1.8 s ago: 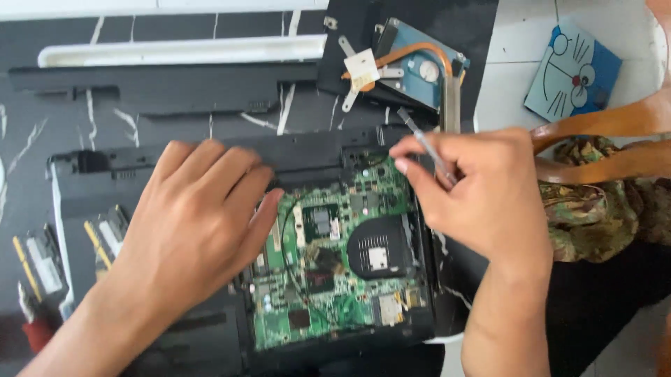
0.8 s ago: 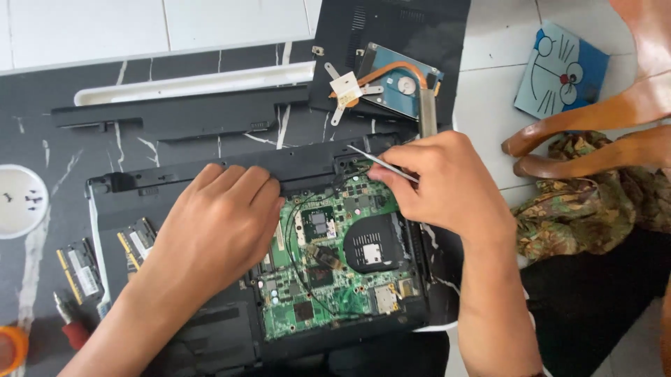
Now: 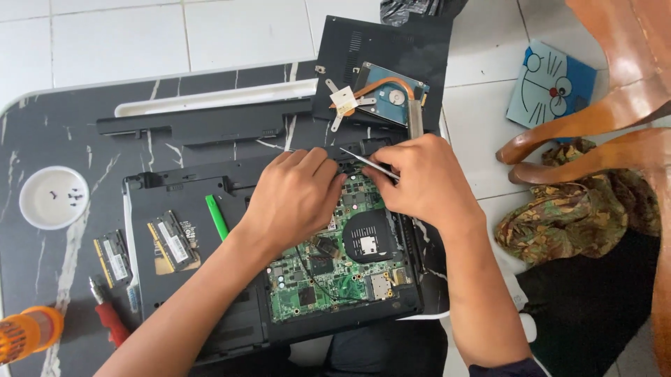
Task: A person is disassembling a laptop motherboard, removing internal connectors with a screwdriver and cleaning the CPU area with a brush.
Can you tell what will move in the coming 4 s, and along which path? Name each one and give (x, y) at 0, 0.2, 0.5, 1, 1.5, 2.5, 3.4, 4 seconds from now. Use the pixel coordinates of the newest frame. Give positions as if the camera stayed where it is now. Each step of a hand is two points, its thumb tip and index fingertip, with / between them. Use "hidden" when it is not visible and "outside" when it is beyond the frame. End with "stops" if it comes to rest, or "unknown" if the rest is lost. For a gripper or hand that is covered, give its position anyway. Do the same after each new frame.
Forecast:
left hand: (341, 173)/(330, 174) (340, 175)/(329, 174) (340, 175)/(329, 173) (341, 174)/(330, 175) (340, 177)/(331, 175) (332, 256)/(348, 188) (324, 299)/(367, 234) (329, 218)/(340, 187)
right hand: (376, 165)/(378, 172) (374, 166)/(379, 173) (368, 168)/(384, 178) (368, 168)/(368, 168) (364, 171)/(360, 170) (368, 179)/(372, 172) (373, 169)/(369, 154) (370, 172)/(367, 154)

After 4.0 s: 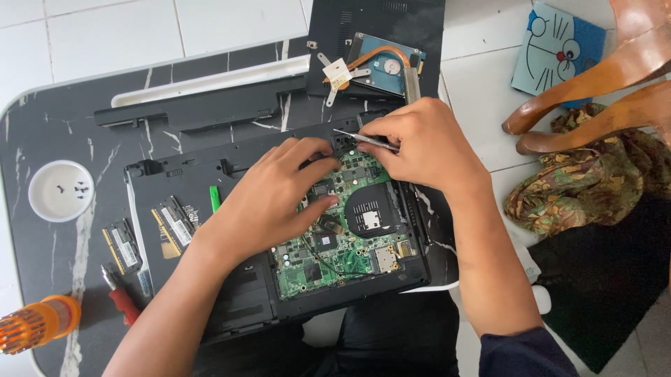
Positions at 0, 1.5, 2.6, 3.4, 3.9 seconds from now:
thin metal pry tool: (384, 145) (379, 137) (401, 117) stops
left hand: (328, 200)/(337, 169) (335, 165)/(337, 151) (340, 160)/(346, 153) (344, 143)/(340, 147) (337, 152)/(347, 137)
right hand: (369, 152)/(365, 134) (361, 138)/(354, 132) (384, 118)/(380, 126) (386, 116)/(382, 128) (389, 115)/(385, 128)

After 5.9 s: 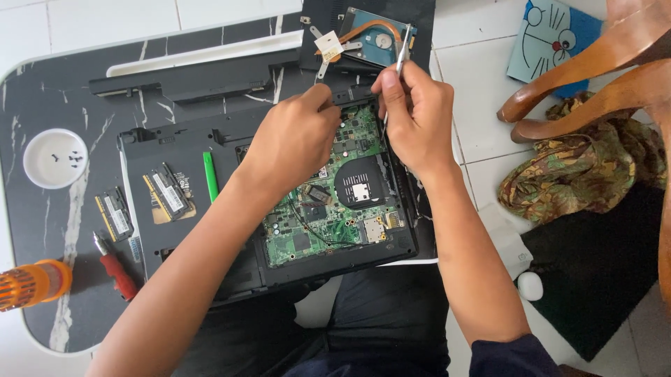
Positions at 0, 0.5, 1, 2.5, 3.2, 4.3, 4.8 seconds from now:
thin metal pry tool: (396, 80) (398, 77) (384, 84) (370, 112) stops
black cable with flat metal connector: (354, 108) hidden hidden hidden hidden hidden (340, 120)
left hand: (329, 124)/(326, 126) (327, 123)/(332, 113) (334, 125)/(336, 113) (342, 112)/(334, 109) (338, 112)/(331, 108) (332, 127)/(336, 117) (325, 113)/(326, 108)
right hand: (383, 74)/(376, 95) (386, 78)/(377, 95) (372, 87)/(368, 103) (363, 114)/(359, 116) stops

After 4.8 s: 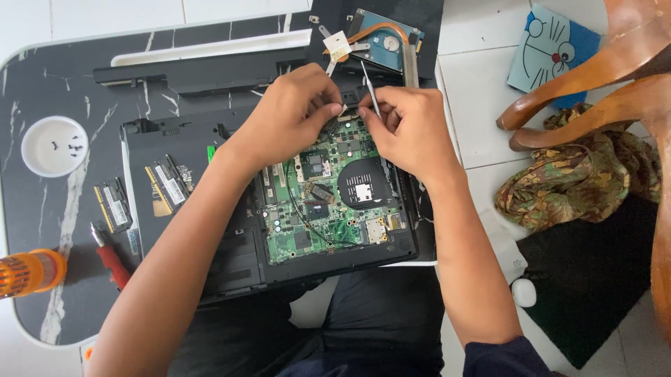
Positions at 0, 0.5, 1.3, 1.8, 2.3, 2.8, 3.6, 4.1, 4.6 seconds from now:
thin metal pry tool: (377, 110) (399, 89) (386, 101) (394, 101) (382, 121) (382, 122) (388, 121) (388, 132) (388, 126)
left hand: (331, 111)/(333, 106) (338, 122)/(347, 114) (341, 112)/(339, 103) (340, 105)/(341, 103) (340, 107)/(341, 104) (342, 108)/(344, 104) (344, 128)/(347, 120) (342, 128)/(345, 119) (345, 133)/(345, 118)
right hand: (366, 116)/(365, 113) (381, 92)/(378, 89) (375, 96)/(382, 124) (377, 123)/(399, 128) (378, 128)/(386, 130) (372, 129)/(381, 134) (377, 133)/(386, 133) (385, 134)/(373, 133) (383, 130)/(374, 129)

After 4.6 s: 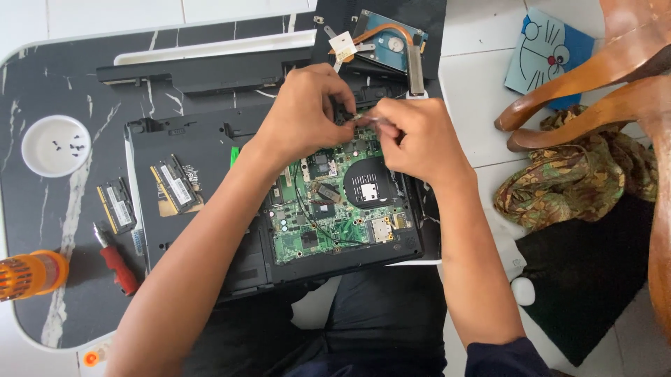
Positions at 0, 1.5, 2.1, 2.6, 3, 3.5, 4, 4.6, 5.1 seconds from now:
thin metal pry tool: (392, 125) (431, 81) (429, 83) (437, 80) (413, 84) (397, 113) (393, 122) (390, 112) (391, 121)
left hand: (348, 131)/(349, 116) (349, 118)/(351, 114) (342, 109)/(347, 103) (338, 110)/(348, 105) (340, 115)/(356, 102) (337, 116)/(348, 106) (332, 115)/(346, 102) (336, 121)/(348, 107) (330, 125)/(343, 113)
right hand: (386, 129)/(379, 127) (428, 66)/(407, 94) (402, 91)/(425, 80) (418, 76)/(415, 94) (384, 98)/(417, 122) (377, 109)/(370, 99) (380, 125)/(379, 120) (371, 111)/(371, 114) (377, 124)/(372, 116)

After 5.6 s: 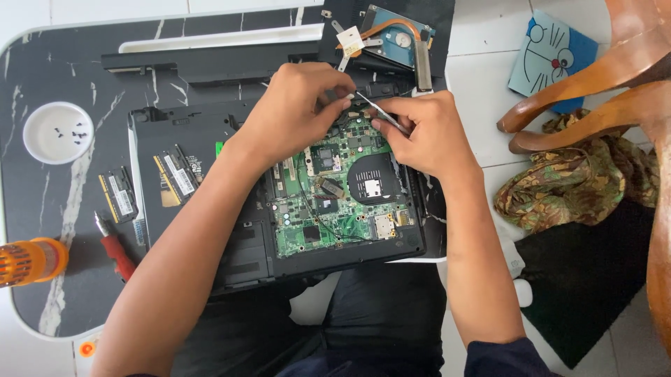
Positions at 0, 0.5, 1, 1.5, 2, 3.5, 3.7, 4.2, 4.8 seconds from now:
thin metal pry tool: (394, 121) (395, 121) (397, 115) (402, 83) (397, 86) (391, 91) (389, 91) (394, 98) (384, 103)
left hand: (338, 106)/(347, 92) (350, 109)/(350, 102) (325, 109)/(332, 100) (279, 127)/(266, 131) (199, 180)/(212, 170) (256, 206)/(236, 151) (224, 202)/(222, 164) (264, 213)/(261, 183) (266, 201)/(268, 198)
right hand: (382, 125)/(374, 112) (379, 124)/(373, 108) (379, 114)/(373, 104) (396, 87)/(373, 118) (384, 89)/(378, 108) (361, 117)/(383, 120) (356, 117)/(382, 127) (393, 82)/(385, 117) (377, 91)/(370, 126)

